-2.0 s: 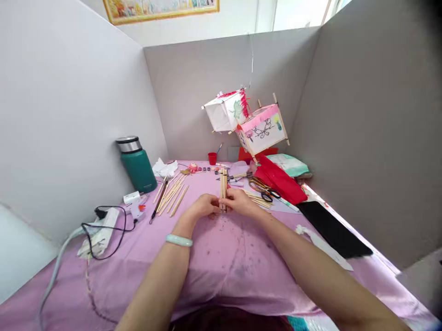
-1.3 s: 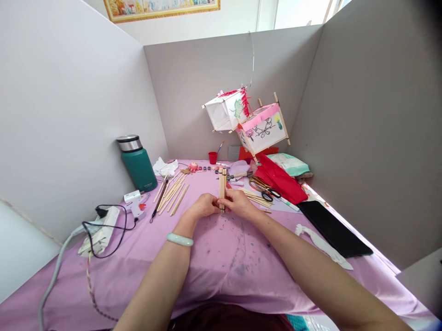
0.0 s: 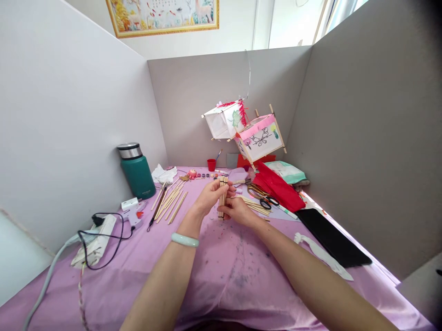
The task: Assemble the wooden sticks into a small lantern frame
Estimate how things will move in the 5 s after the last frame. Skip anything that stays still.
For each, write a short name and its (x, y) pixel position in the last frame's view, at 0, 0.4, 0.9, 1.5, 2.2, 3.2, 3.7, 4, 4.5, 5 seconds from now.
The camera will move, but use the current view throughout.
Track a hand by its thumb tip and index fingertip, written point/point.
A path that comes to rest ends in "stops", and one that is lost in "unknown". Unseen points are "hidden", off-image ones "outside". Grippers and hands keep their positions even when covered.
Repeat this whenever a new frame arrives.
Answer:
left hand: (231, 185)/(232, 185) (228, 188)/(233, 190) (228, 185)/(233, 195) (228, 186)/(231, 196) (228, 186)/(232, 195) (229, 187)/(229, 196) (230, 187)/(230, 196) (228, 186)/(228, 195) (228, 188)/(230, 196) (226, 187)/(227, 196)
right hand: (218, 209)/(222, 212) (232, 210)/(233, 212) (224, 184)/(228, 187) (227, 183)/(229, 185) (228, 186)/(230, 185) (227, 183)/(228, 187) (228, 184)/(229, 186) (226, 183)/(227, 186) (229, 179)/(230, 186) (225, 183)/(227, 185)

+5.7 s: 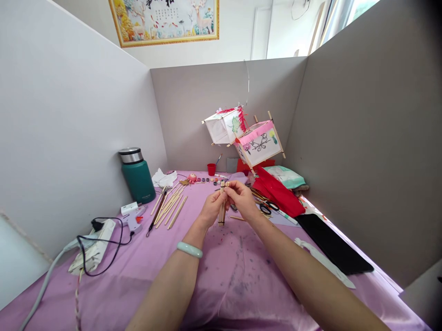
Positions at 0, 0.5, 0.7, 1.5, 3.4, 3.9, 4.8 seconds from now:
left hand: (226, 192)/(228, 200) (226, 192)/(228, 201) (228, 192)/(231, 200) (231, 198)/(232, 203) (227, 198)/(230, 206) (225, 207)/(225, 200) (229, 188)/(227, 189)

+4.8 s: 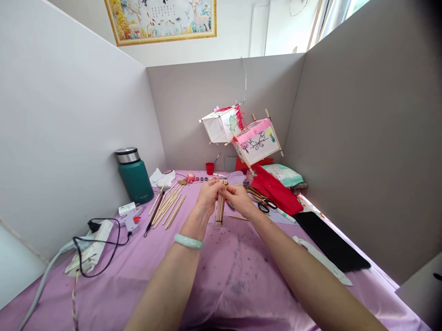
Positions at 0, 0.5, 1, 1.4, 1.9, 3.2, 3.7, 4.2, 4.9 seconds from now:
left hand: (227, 187)/(224, 188) (230, 184)/(229, 184) (226, 190)/(227, 189) (223, 194)/(224, 190) (221, 193)/(219, 190) (217, 192)/(213, 192) (218, 193)/(216, 194) (217, 194)/(215, 195) (212, 192)/(208, 193)
right hand: (218, 190)/(220, 197) (219, 188)/(221, 198) (216, 194)/(216, 201) (218, 197)/(215, 198) (215, 199)/(214, 204) (214, 200)/(216, 203) (214, 202)/(215, 205) (213, 202)/(215, 206) (222, 193)/(220, 196)

